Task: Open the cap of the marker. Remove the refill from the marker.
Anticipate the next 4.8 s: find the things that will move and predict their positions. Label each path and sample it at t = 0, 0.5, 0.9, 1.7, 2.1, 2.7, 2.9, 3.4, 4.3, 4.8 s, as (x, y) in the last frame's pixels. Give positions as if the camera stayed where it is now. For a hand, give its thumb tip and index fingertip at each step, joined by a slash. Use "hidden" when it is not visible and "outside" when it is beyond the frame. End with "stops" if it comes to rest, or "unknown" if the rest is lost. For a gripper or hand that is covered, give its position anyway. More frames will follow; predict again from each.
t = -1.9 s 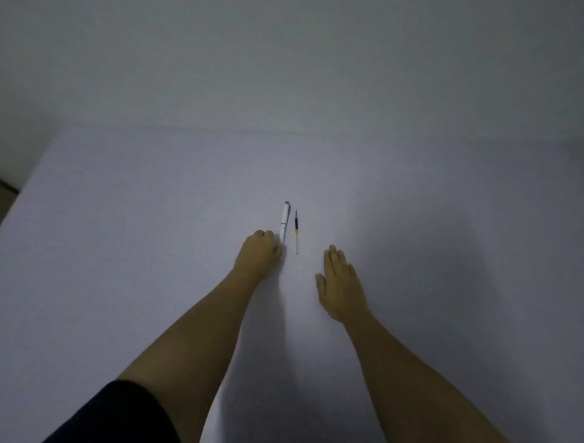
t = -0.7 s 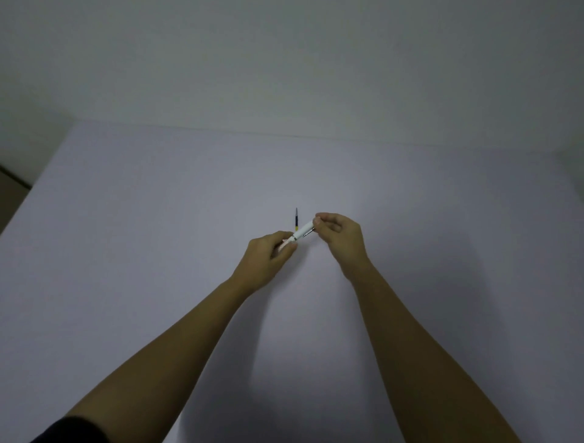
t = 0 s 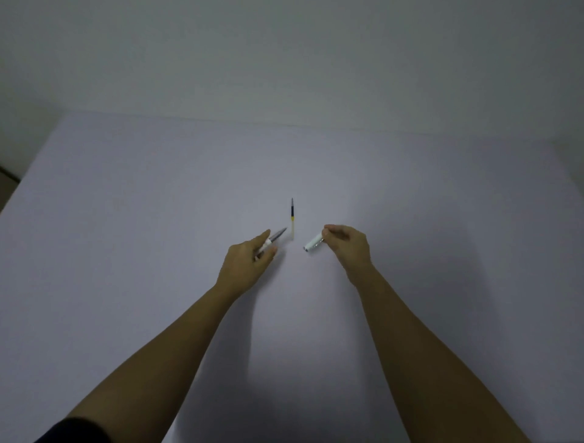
white marker barrel: (264, 247) (265, 240) (269, 245) (288, 250) (291, 253) (291, 256) (291, 254) (288, 248) (283, 239) (278, 231)
white marker cap: (314, 242) (315, 266) stops
silver metal nose cone: (278, 234) (279, 224) (290, 228) (315, 249) (320, 254) (314, 258) (321, 253) (309, 247) (311, 234) (307, 223)
left hand: (272, 245)/(269, 234) (269, 238)/(272, 240) (272, 246)/(274, 248) (287, 253)/(284, 254) (289, 257)/(286, 253) (288, 258)/(284, 261) (287, 256)/(286, 258) (285, 250)/(282, 254) (281, 242)/(283, 243) (276, 235)/(281, 236)
right hand: (323, 235)/(324, 231) (327, 256)/(330, 254) (331, 226)/(326, 221) (308, 252)/(305, 240) (309, 260)/(312, 252) (312, 246)/(314, 256) (313, 256)/(311, 250) (310, 238)/(311, 240) (308, 233)/(306, 230) (300, 221)/(302, 212)

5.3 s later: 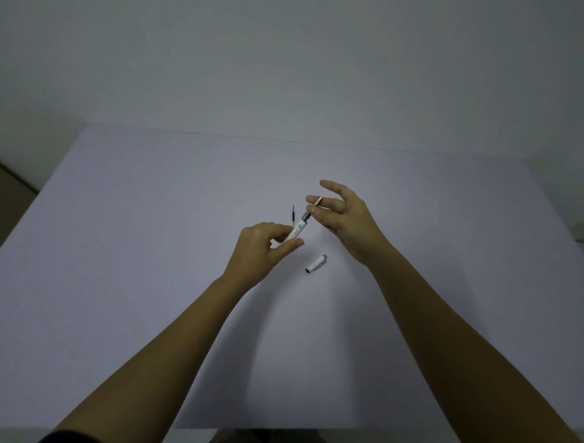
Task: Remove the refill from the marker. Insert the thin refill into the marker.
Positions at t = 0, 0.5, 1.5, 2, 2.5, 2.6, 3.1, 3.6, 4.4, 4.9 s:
white marker barrel: (294, 233) (301, 232) (279, 232) (281, 230) (290, 235) (290, 237) (274, 228) (271, 216) (256, 219) (278, 231)
silver metal nose cone: (313, 207) (320, 204) (325, 272) stops
thin clear refill with yellow and black ink: (293, 220) (293, 220) (293, 220) (293, 220) (293, 220) (293, 220) (293, 220) (293, 220) (287, 199) (312, 193)
thick white refill with black tip: hidden hidden (284, 212) (286, 210) (296, 217) (296, 215) (307, 219) (302, 226) stops
left hand: (301, 238)/(297, 230) (309, 237)/(303, 235) (286, 236)/(281, 244) (286, 235)/(280, 243) (296, 239)/(288, 251) (296, 241)/(287, 252) (278, 230)/(269, 243) (276, 218)/(268, 232) (259, 220)/(261, 225) (273, 235)/(278, 232)
right hand: (311, 207)/(318, 184) (314, 200)/(311, 208) (324, 266)/(328, 271) (328, 262)/(330, 269) (300, 212)/(297, 208) (299, 210)/(297, 206) (306, 204)/(310, 205) (303, 208)/(308, 210) (290, 192)/(289, 187) (318, 189)/(321, 183)

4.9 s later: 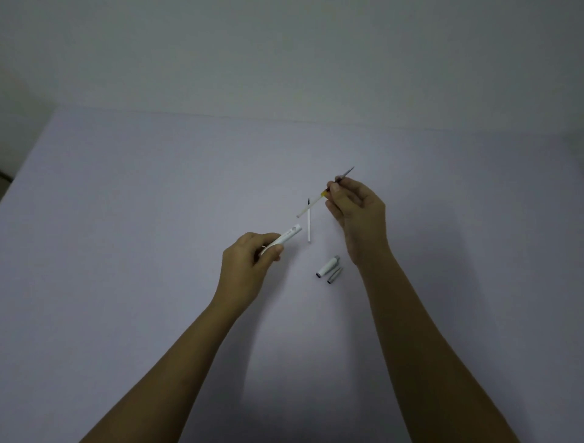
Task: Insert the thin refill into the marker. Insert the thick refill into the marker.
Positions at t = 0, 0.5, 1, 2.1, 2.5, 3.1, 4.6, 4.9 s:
white marker barrel: (284, 237) (285, 232) (291, 230) (286, 227) (286, 233) (294, 245) (289, 258) (291, 258)
silver metal nose cone: (335, 275) (335, 275) (335, 275) (342, 247) (345, 235) (346, 212) (322, 246) (323, 245)
thin clear refill with yellow and black ink: (325, 193) (326, 202) (310, 212) (304, 206) (305, 215) (317, 229) hidden hidden
left hand: (278, 243)/(283, 239) (279, 240)/(282, 240) (288, 238)/(281, 244) (281, 235)/(281, 240) (281, 242)/(280, 243) (288, 251)/(285, 259) (280, 265)/(281, 264) (282, 267)/(282, 267)
right hand: (332, 187)/(335, 180) (333, 195)/(335, 188) (317, 201)/(311, 209) (347, 271)/(349, 266) (351, 230)/(352, 223) (358, 207)/(359, 202) (330, 241)/(327, 246) (328, 233)/(328, 237)

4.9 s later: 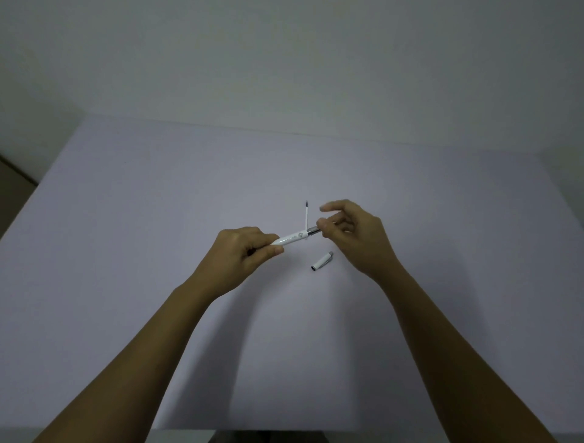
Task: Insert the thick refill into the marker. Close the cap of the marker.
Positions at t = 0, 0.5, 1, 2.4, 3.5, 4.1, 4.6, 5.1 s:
white marker barrel: (288, 239) (288, 239) (288, 243) (283, 239) (287, 233) (278, 220) (272, 218) (270, 223)
white marker cap: (322, 261) (322, 261) (322, 261) (322, 261) (322, 261) (322, 261) (321, 262) (329, 218)
silver metal nose cone: (316, 229) (313, 230) (313, 237) (313, 230) (316, 225) (307, 208) (298, 206) (295, 209)
left hand: (280, 246)/(280, 248) (277, 243)/(280, 242) (279, 248)/(278, 251) (270, 246)/(272, 244) (276, 240)/(277, 236) (269, 228)/(270, 227) (264, 225)/(264, 225) (263, 230)/(262, 232)
right hand: (320, 219)/(319, 221) (317, 227)/(317, 219) (312, 231)/(316, 239) (308, 231)/(308, 231) (314, 226)/(316, 225) (341, 209)/(336, 206) (322, 251)/(331, 248) (336, 207)/(338, 207)

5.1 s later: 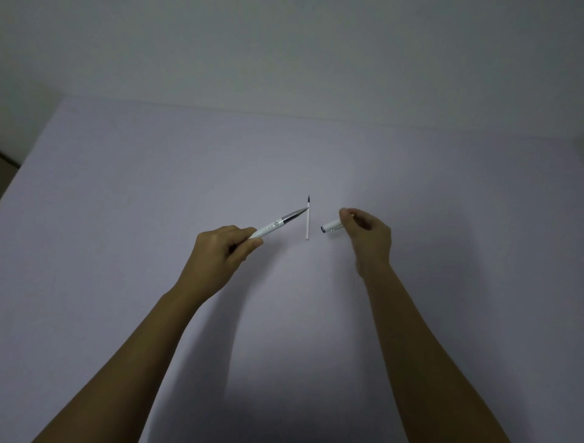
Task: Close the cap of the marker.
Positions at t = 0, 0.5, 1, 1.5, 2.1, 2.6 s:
white marker barrel: (265, 230) (268, 237) (276, 238) (282, 242) (282, 220) (279, 221)
white marker cap: (333, 225) (323, 211) (306, 223) (299, 219) (284, 198) (281, 199)
left hand: (257, 239)/(255, 240) (260, 245)/(254, 253) (265, 245)/(258, 254) (275, 253)/(271, 261) (281, 230)/(275, 241) (282, 230)/(275, 242)
right hand: (342, 208)/(344, 209) (334, 194)/(333, 194) (317, 204)/(315, 206) (307, 195)/(310, 191) (318, 253)/(330, 230) (319, 254)/(330, 232)

